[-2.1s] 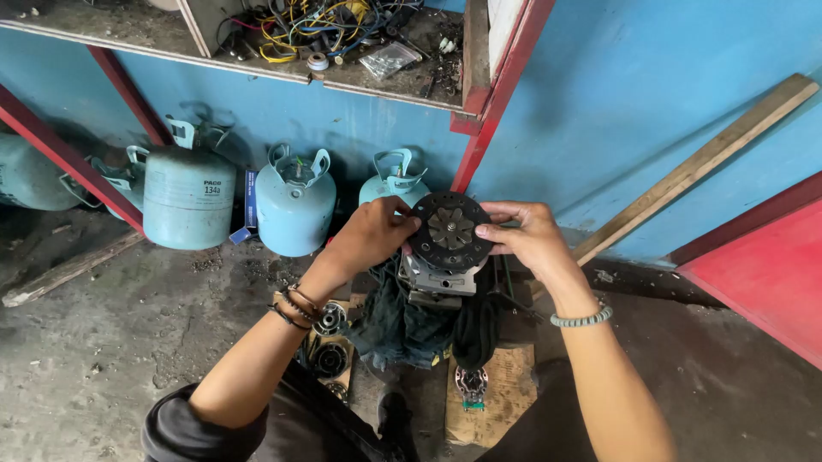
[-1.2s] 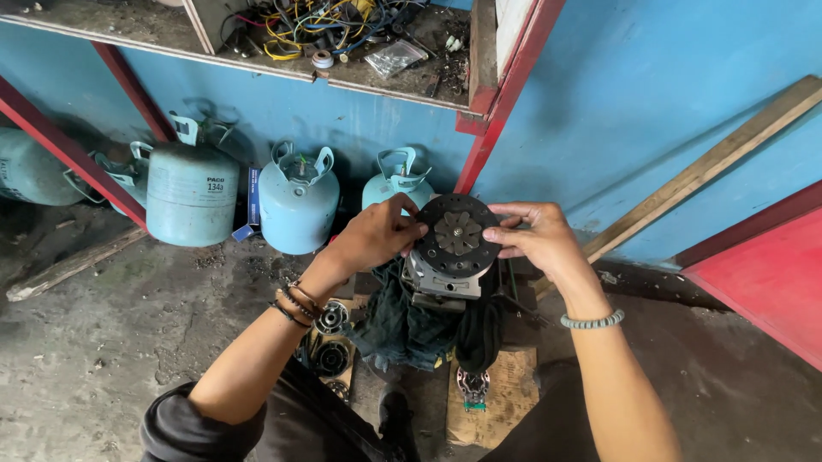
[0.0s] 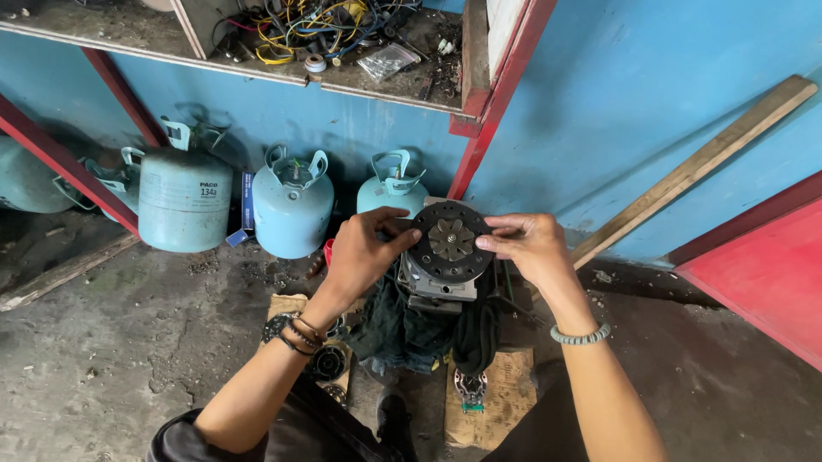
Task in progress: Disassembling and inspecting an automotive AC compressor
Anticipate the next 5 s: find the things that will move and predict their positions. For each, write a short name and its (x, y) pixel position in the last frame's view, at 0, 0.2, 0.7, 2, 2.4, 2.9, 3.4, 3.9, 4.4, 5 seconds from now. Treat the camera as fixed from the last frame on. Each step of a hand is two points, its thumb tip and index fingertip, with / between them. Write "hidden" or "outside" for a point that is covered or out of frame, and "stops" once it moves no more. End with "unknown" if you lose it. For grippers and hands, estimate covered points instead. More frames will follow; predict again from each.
round dark valve plate with petal-shaped reed: (451, 240) (450, 240) (448, 244) (448, 245) (449, 245) (442, 252) (444, 257) (436, 251) stops
silver AC compressor body: (439, 281) (439, 281) (439, 281) (439, 281) (439, 281) (431, 286) (426, 286) (420, 279) stops
left hand: (417, 237)/(407, 220) (414, 236)/(412, 222) (413, 239)/(409, 226) (408, 256)/(411, 220) (410, 256)/(421, 219) (401, 250)/(411, 224) (413, 254)/(419, 237) (412, 283)/(407, 223) (449, 328)/(420, 233) (444, 317)/(420, 234)
right hand: (476, 243)/(489, 219) (475, 244)/(488, 221) (473, 248)/(486, 225) (473, 248)/(485, 227) (460, 260)/(466, 208) (445, 286)/(457, 223) (423, 309)/(433, 222) (417, 296)/(426, 219) (414, 295)/(417, 229) (414, 287)/(416, 222)

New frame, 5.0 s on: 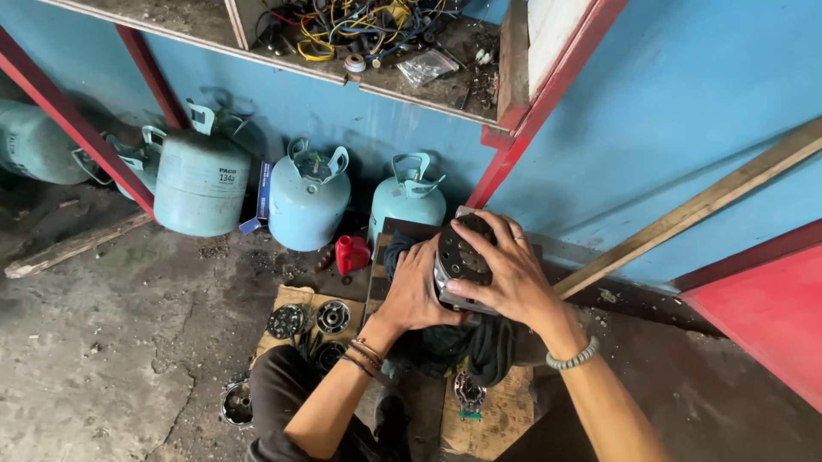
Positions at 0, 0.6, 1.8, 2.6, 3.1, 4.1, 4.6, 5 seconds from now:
round dark valve plate with petal-shaped reed: (467, 253) (480, 250) (487, 257) stops
silver AC compressor body: (451, 280) (471, 285) (479, 288) (475, 283) stops
left hand: (469, 320)/(450, 236) (458, 271)/(451, 209) (460, 285)/(456, 227) (448, 247)/(452, 224) (445, 239)/(446, 227) (445, 238)/(450, 221) stops
right hand: (445, 288)/(450, 224) (505, 271)/(517, 216) (515, 277)/(514, 232) (526, 270)/(523, 246) (518, 263)/(518, 253) (519, 260)/(523, 236) (513, 258)/(521, 239) (513, 258)/(520, 243)

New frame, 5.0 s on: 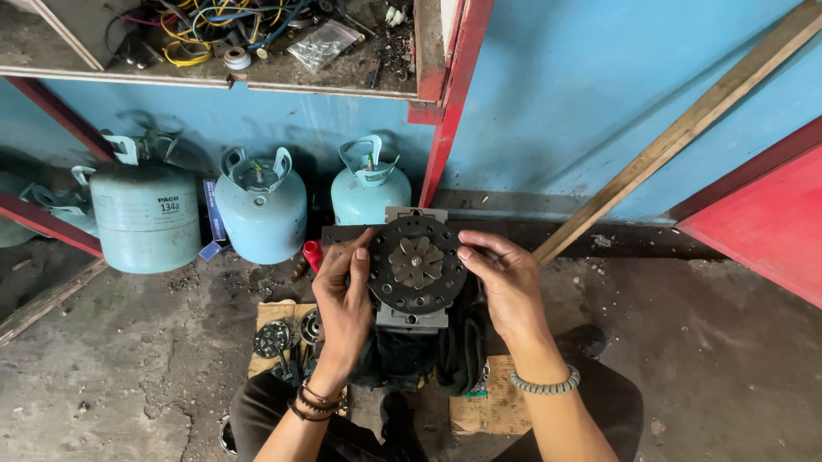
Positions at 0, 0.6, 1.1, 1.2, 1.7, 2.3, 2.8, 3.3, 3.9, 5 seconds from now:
left hand: (362, 250)/(373, 230) (416, 342)/(371, 232) (412, 335)/(382, 228) (416, 331)/(385, 228) (404, 332)/(381, 229) (396, 312)/(383, 229) (361, 246)/(391, 217) (368, 243)/(390, 212) (366, 228)/(391, 203) (359, 235)/(383, 209)
right hand: (456, 255)/(464, 236) (459, 252)/(467, 236) (463, 252)/(472, 243) (465, 252)/(473, 246) (466, 255)/(474, 250) (467, 255)/(476, 248) (474, 251)/(480, 245) (474, 246)/(483, 239) (475, 243)/(485, 232) (461, 246)/(472, 236)

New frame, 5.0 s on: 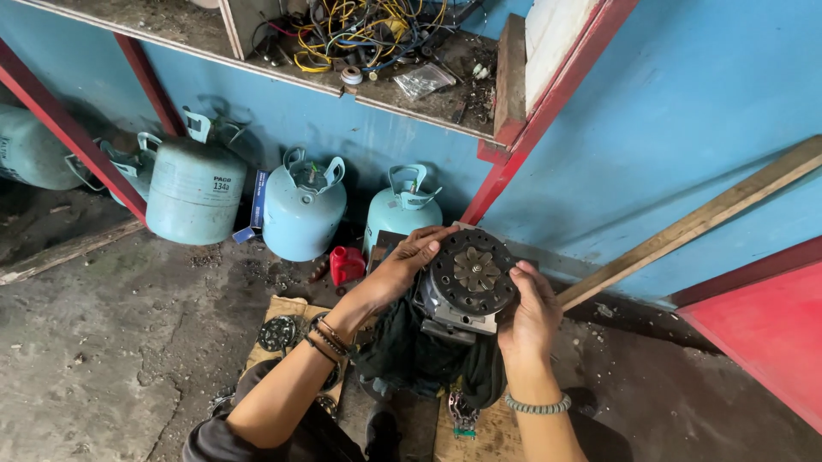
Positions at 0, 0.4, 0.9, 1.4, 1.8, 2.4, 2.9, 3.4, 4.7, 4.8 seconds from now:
silver AC compressor body: (459, 302) (458, 303) (460, 306) (469, 312) stops
left hand: (440, 240)/(459, 224) (443, 245)/(458, 225) (452, 257)/(464, 230) (516, 333)/(505, 230) (508, 321)/(504, 239) (511, 308)/(502, 242) (507, 311)/(487, 231) (452, 243)/(459, 221) (454, 291)/(456, 242) (453, 291)/(454, 242)
right hand: (515, 271)/(526, 264) (513, 269)/(523, 262) (507, 270)/(512, 259) (511, 271)/(511, 254) (509, 267)/(510, 250) (502, 271)/(501, 251) (497, 274)/(498, 256) (503, 262)/(501, 253) (483, 293)/(498, 247) (484, 292)/(496, 248)

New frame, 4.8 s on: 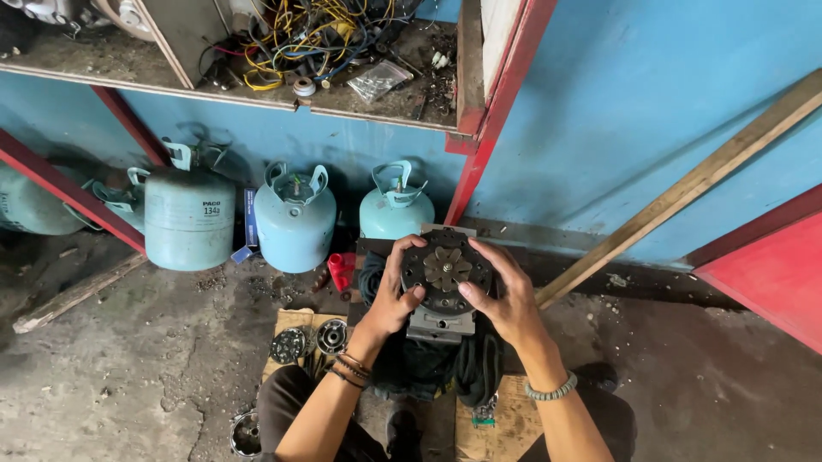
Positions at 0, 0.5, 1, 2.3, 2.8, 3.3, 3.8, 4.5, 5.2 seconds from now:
round dark valve plate with petal-shaped reed: (447, 269) (445, 267) (428, 268) (426, 270) (423, 272) (430, 270) (457, 269) (456, 262) (451, 262)
silver AC compressor body: (442, 312) (438, 309) (420, 307) (412, 301) (411, 302) (417, 300) (436, 286) (436, 277) (432, 278)
left hand: (427, 292)/(425, 241) (428, 302)/(417, 231) (411, 304)/(407, 238) (403, 305)/(407, 243) (401, 305)/(404, 244) (409, 304)/(407, 246) (435, 302)/(430, 241) (435, 289)/(430, 233) (434, 289)/(431, 234)
right hand: (457, 289)/(468, 241) (435, 308)/(466, 229) (425, 325)/(420, 230) (421, 318)/(406, 233) (421, 318)/(404, 240) (426, 318)/(411, 241) (460, 313)/(448, 232) (468, 299)/(458, 221) (462, 296)/(449, 222)

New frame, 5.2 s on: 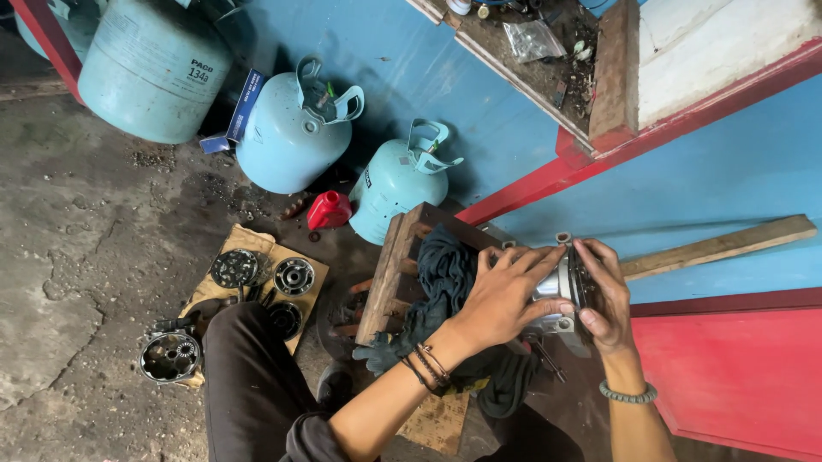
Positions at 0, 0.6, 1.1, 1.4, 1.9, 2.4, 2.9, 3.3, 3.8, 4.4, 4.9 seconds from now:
round dark valve plate with petal-shaped reed: (579, 284) (579, 281) (581, 282) (583, 284) (584, 284) (584, 284) (586, 297) (584, 298) (579, 287) (584, 290) (558, 283)
silver AC compressor body: (547, 289) (548, 287) (549, 287) (551, 289) (554, 289) (555, 289) (554, 292) (553, 290) (553, 287) (559, 304) (538, 317)
left hand: (572, 307)/(562, 246) (572, 305)/(563, 246) (572, 308)/(563, 248) (576, 310)/(566, 248) (578, 310)/(567, 249) (578, 309)/(569, 248) (579, 310)/(569, 251) (578, 308)/(567, 250) (584, 302)/(561, 250) (567, 301)/(575, 255) (545, 287)/(553, 251)
right hand: (578, 319)/(574, 240) (574, 325)/(575, 242) (572, 324)/(575, 244) (574, 327)/(575, 246) (574, 327)/(573, 249) (577, 322)/(571, 249) (584, 272)/(573, 253) (578, 270)/(568, 250) (567, 269)/(560, 246) (608, 265)/(610, 233) (588, 297)/(585, 271)

